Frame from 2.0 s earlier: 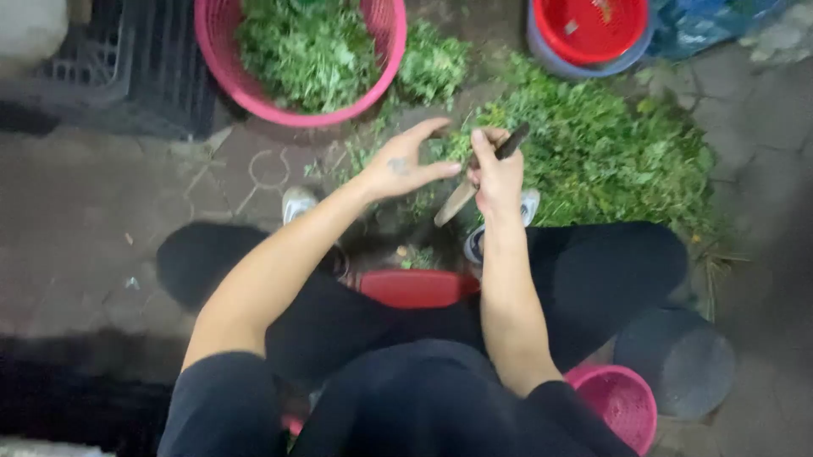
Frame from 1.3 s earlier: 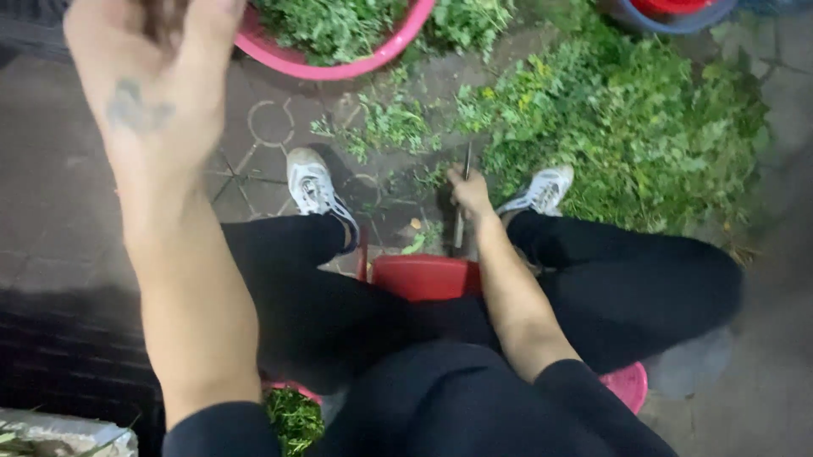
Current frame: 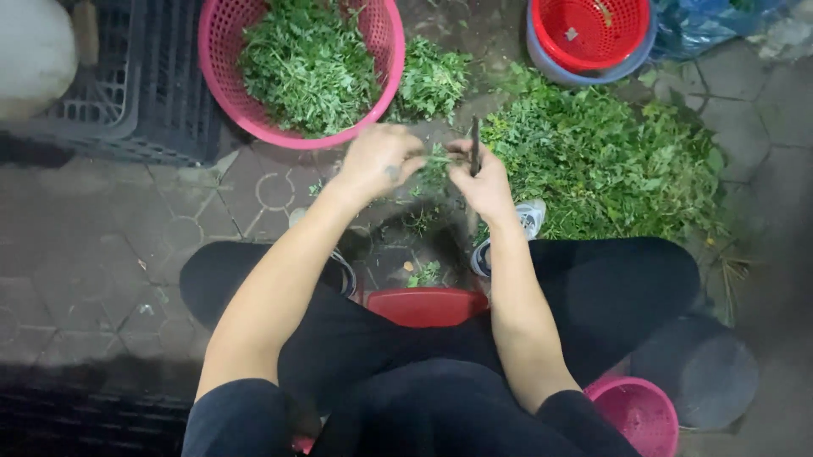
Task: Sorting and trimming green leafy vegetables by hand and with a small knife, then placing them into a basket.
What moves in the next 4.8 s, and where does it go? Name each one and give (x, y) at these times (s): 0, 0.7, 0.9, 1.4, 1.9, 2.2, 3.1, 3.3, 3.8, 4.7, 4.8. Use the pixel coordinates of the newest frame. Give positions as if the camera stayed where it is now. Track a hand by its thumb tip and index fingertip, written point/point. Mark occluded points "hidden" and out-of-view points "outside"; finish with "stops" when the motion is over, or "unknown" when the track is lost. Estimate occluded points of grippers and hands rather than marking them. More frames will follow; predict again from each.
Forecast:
small knife with dark handle: (474, 171) (387, 261) (382, 257) (497, 194) (470, 132) (480, 136) (446, 208) (441, 203) (456, 219) (468, 202) (469, 221)
bunch of leafy greens: hidden hidden hidden (441, 68) (454, 71) (458, 81) (406, 198) stops
handful of trimmed greens: (311, 74) (311, 74) (311, 74) (311, 74) (337, 78) (319, 20) (319, 76) (319, 76) (319, 76) (319, 76) hidden
leafy green sprig: hidden hidden hidden hidden hidden hidden hidden hidden (413, 194) (431, 175) (422, 167)
left hand: (417, 166)/(417, 152) (231, 106)/(207, 68) (204, 96)/(178, 66) (306, 130)/(302, 121) (322, 121)/(318, 91) (282, 40)/(279, 9) (321, 154)/(303, 133) (340, 143)/(325, 115) (346, 172)/(336, 141) (417, 177)/(413, 177) (413, 171)/(411, 171)
right hand: (447, 168)/(450, 146) (380, 237)/(383, 234) (371, 231)/(376, 230) (513, 169)/(514, 174) (481, 77)/(475, 99) (473, 101)/(482, 102) (440, 207)/(440, 193) (427, 203)/(435, 202) (437, 211)/(434, 201) (442, 182)/(445, 174) (449, 188)/(455, 173)

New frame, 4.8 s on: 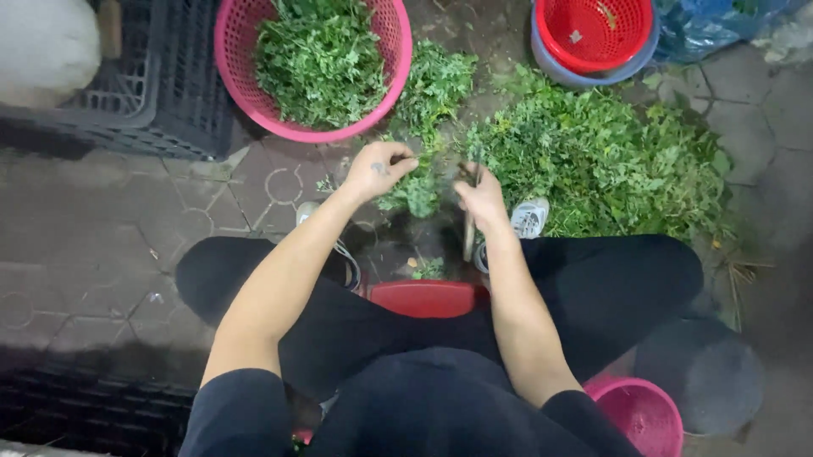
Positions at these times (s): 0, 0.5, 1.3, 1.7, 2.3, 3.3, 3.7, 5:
small knife with dark handle: (471, 213) (469, 180) (453, 213) (476, 181) (459, 196) (480, 189) hidden (459, 202)
leafy green sprig: (426, 157) (429, 170) (435, 179) (428, 149) (366, 107) hidden hidden hidden
leafy green sprig: hidden hidden hidden hidden hidden hidden (414, 190) (429, 164)
left hand: (416, 161)/(415, 161) (413, 176)/(410, 175) (423, 179)/(423, 180) (404, 123)/(405, 128) (327, 92)/(331, 88) (421, 160)/(418, 169) (339, 82)/(322, 56) (398, 157)/(399, 161)
right hand: (452, 180)/(458, 166) (450, 171)/(458, 164) (473, 143)/(471, 162) (445, 185)/(455, 171) (470, 150)/(470, 155) (520, 136)/(505, 147) (424, 214)/(429, 199) (452, 157)/(453, 165)

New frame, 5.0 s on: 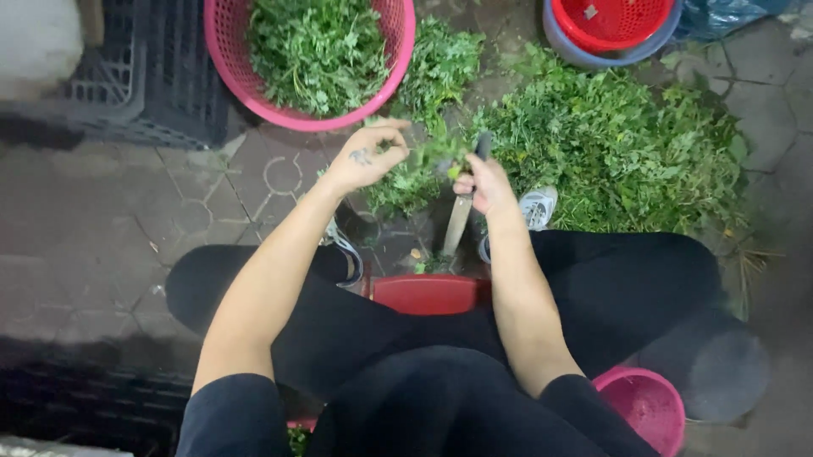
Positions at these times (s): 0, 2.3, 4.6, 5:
small knife with dark handle: (466, 194) (430, 205) (403, 252) (422, 210)
left hand: (403, 152)/(405, 155) (295, 66)/(289, 59) (258, 58)/(267, 44) (329, 95)/(324, 72)
right hand: (459, 148)/(460, 156) (420, 198)/(426, 197) (384, 215)/(397, 216) (396, 185)/(405, 184)

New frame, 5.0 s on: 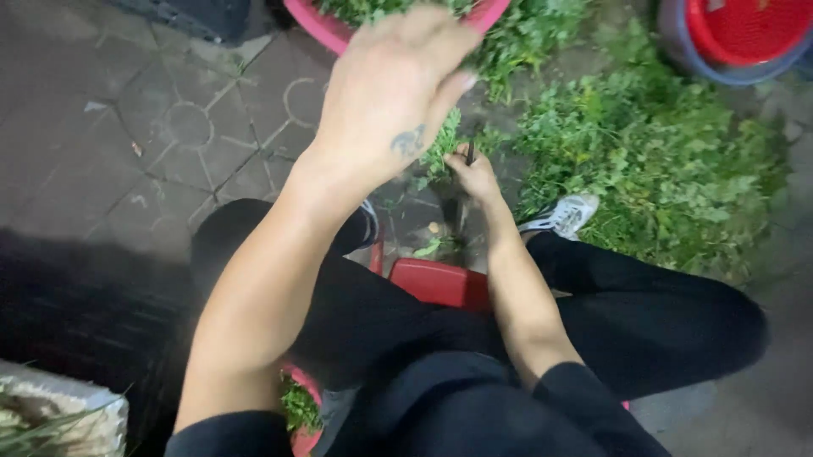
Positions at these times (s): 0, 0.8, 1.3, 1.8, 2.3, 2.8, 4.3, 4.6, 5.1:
small knife with dark handle: (466, 190) (515, 215) (510, 195) (514, 203) (559, 211) (521, 213) (505, 194) (543, 192) (515, 213)
leafy green sprig: (441, 146) (464, 112) (507, 125) (521, 137) (532, 136) (521, 174) hidden hidden hidden
leafy green sprig: hidden hidden hidden hidden hidden hidden (468, 141) (494, 151) (524, 137)
left hand: (467, 75)/(474, 41) (445, 108)/(440, 105) (503, 130)/(498, 131) (528, 158)/(518, 152) (522, 149)/(509, 159) (526, 170)/(515, 182) (464, 115)/(478, 75) (483, 148)/(500, 122) (494, 138)/(492, 140)
right hand: (446, 154)/(456, 156) (538, 154)/(536, 148) (537, 153)/(542, 118) (579, 130)/(565, 124) (616, 158)/(606, 128) (594, 132)/(574, 123) (494, 150)/(492, 153) (525, 158)/(524, 157) (537, 142)/(532, 147)

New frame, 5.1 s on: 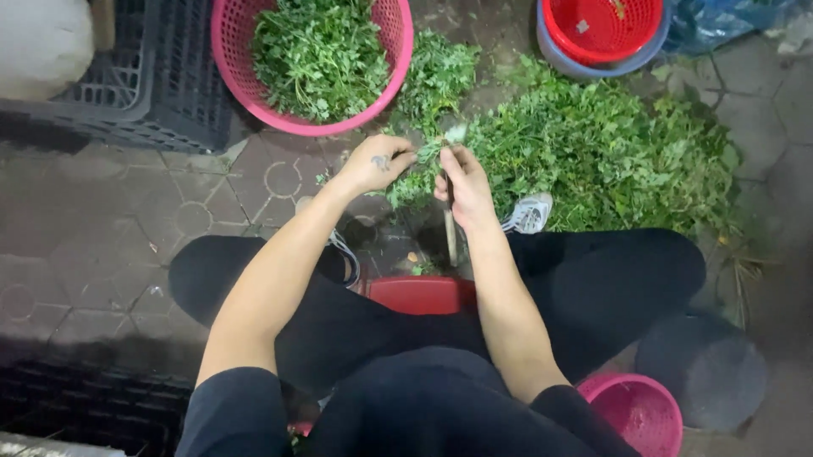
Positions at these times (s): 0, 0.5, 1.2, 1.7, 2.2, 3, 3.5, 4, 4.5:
small knife with dark handle: (448, 209) (476, 191) (433, 227) (468, 192) (442, 210) (411, 219) (447, 211) (462, 190) (453, 196)
leafy green sprig: hidden hidden (420, 199) (425, 171) (420, 156) hidden hidden hidden hidden
leafy green sprig: hidden hidden hidden hidden hidden (398, 191) (404, 183) (426, 164) (435, 134)
left hand: (412, 156)/(414, 159) (421, 167)/(415, 179) (344, 110)/(328, 76) (410, 175)/(411, 168) (415, 164)/(413, 172) (321, 54)/(312, 27) (354, 101)/(346, 73) (402, 177)/(404, 137) (407, 170)/(413, 161)
right hand: (443, 148)/(443, 154) (525, 133)/(509, 146) (419, 219)/(437, 221) (437, 184)/(439, 182) (435, 156)/(427, 156) (404, 215)/(406, 206) (417, 186)/(422, 186) (439, 165)/(445, 169) (444, 153)/(446, 153)

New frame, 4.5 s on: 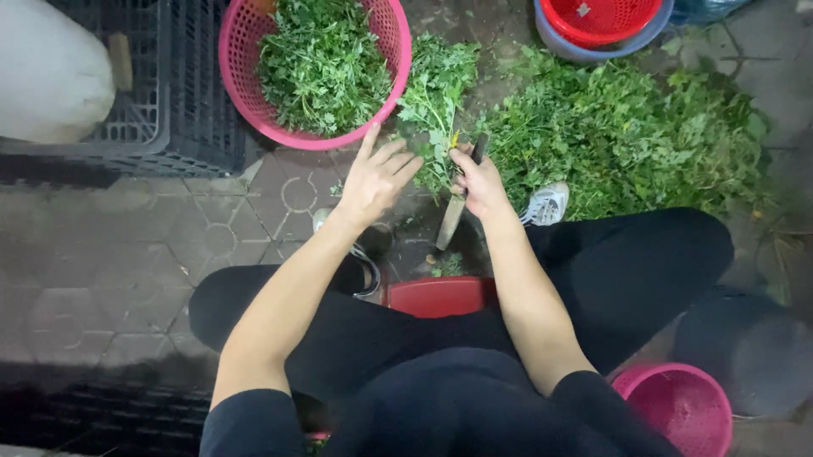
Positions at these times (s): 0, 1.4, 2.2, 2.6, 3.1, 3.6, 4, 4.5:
small knife with dark handle: (462, 193) (459, 191) (461, 231) (447, 186) (487, 179) (453, 197) (521, 166) (472, 211)
leafy green sprig: (438, 133) (417, 144) hidden hidden hidden hidden hidden hidden
leafy green sprig: hidden hidden (425, 164) (412, 160) (422, 144) (421, 150) (429, 161) hidden
left hand: (413, 171)/(418, 162) (397, 156)/(392, 155) (306, 48)/(289, 10) (345, 94)/(335, 74) (400, 156)/(393, 154) (410, 166)/(404, 174) (414, 166)/(411, 174) (328, 74)/(302, 39)
right hand: (449, 151)/(452, 151) (454, 140)/(455, 116) (452, 186)/(456, 189) (434, 184)/(440, 189) (468, 147)/(468, 148) (447, 144)/(448, 159) (570, 109)/(542, 123) (474, 166)/(474, 167)

